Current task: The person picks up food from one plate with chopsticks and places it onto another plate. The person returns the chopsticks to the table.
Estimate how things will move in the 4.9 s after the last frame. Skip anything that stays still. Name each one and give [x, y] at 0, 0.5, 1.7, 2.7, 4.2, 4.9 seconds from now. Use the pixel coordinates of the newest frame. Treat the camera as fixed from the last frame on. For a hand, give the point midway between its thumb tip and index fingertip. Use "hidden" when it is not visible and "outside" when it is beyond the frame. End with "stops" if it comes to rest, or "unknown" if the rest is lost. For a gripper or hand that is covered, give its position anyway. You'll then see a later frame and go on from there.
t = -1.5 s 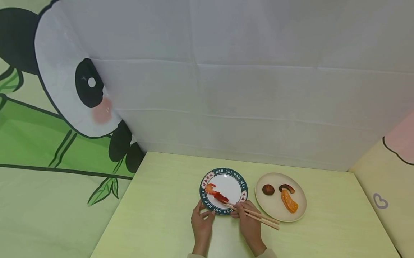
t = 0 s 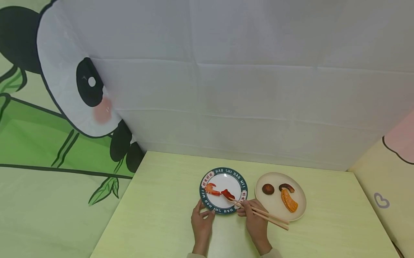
pair of wooden chopsticks: [259, 213] [263, 213] [273, 214] [282, 215] [291, 219] [296, 222]
dark red piece of meat: [228, 195] [230, 194] [241, 192] [251, 192] [258, 195] [261, 196]
right hand: [236, 200] [238, 200] [250, 199] [259, 200] [268, 203] [272, 204]

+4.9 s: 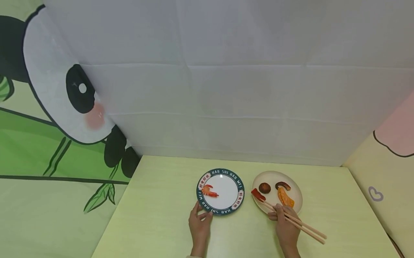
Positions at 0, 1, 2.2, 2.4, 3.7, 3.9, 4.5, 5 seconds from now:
pair of wooden chopsticks: [293, 220] [298, 223] [303, 224] [303, 224] [304, 225] [306, 226] [310, 227] [306, 224]
dark red piece of meat: [258, 195] [265, 198] [268, 200] stops
right hand: [269, 203] [274, 205] [280, 207] [280, 207] [281, 208] [283, 208] [286, 208] [282, 206]

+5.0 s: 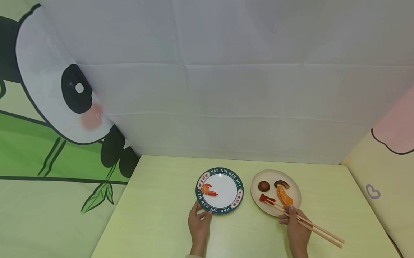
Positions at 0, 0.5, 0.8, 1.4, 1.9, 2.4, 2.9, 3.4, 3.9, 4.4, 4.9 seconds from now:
pair of wooden chopsticks: [305, 223] [301, 221] [300, 220] [295, 218] [287, 217] [278, 214] [271, 212] [267, 211] [262, 208] [256, 206] [251, 205]
right hand: [281, 205] [278, 204] [277, 203] [271, 202] [263, 201] [255, 199] [249, 198] [245, 196] [240, 195] [233, 194] [228, 195]

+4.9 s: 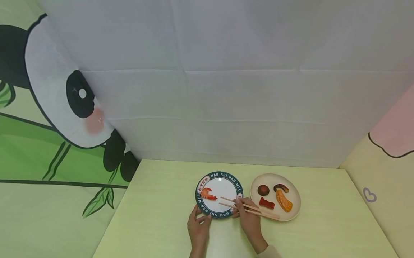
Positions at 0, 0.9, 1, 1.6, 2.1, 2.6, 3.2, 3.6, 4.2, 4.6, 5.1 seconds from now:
pair of wooden chopsticks: [250, 209] [243, 206] [242, 205] [236, 204] [235, 204] [234, 204] [232, 201] [230, 201] [232, 200] [234, 201] [240, 203]
right hand: [228, 199] [223, 196] [222, 196] [216, 197] [215, 196] [215, 195] [212, 194] [211, 193] [213, 194] [215, 195] [220, 194]

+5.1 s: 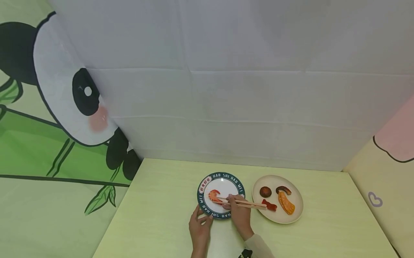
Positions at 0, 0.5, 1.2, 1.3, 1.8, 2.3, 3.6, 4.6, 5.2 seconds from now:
pair of wooden chopsticks: [242, 204] [248, 204] [253, 205] [254, 205] [257, 207] [261, 207] [267, 208] [272, 209] [278, 211]
orange shrimp: [213, 196] [217, 196] [220, 196] [221, 196] [223, 195] [226, 195] [231, 194] [236, 193] [242, 192]
right hand: [222, 195] [227, 195] [233, 196] [233, 196] [237, 197] [240, 196] [247, 197] [252, 197] [257, 198]

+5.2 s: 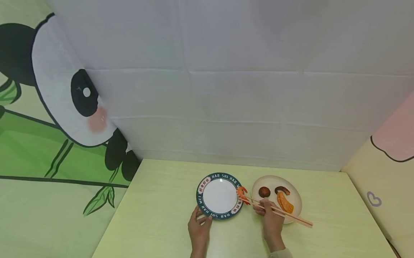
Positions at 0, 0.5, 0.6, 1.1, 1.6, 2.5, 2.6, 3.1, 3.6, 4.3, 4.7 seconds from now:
pair of wooden chopsticks: [277, 211] [282, 212] [283, 212] [288, 214] [292, 214] [299, 216] [300, 216] [303, 217] [305, 218] [307, 220] [309, 220]
orange shrimp: [241, 193] [247, 192] [247, 192] [251, 191] [255, 191] [262, 191] [262, 191] [265, 191] [268, 192] [270, 193] [272, 194]
right hand: [256, 198] [262, 198] [263, 198] [270, 197] [273, 198] [278, 199] [279, 199] [282, 199] [285, 200] [288, 201] [289, 202]

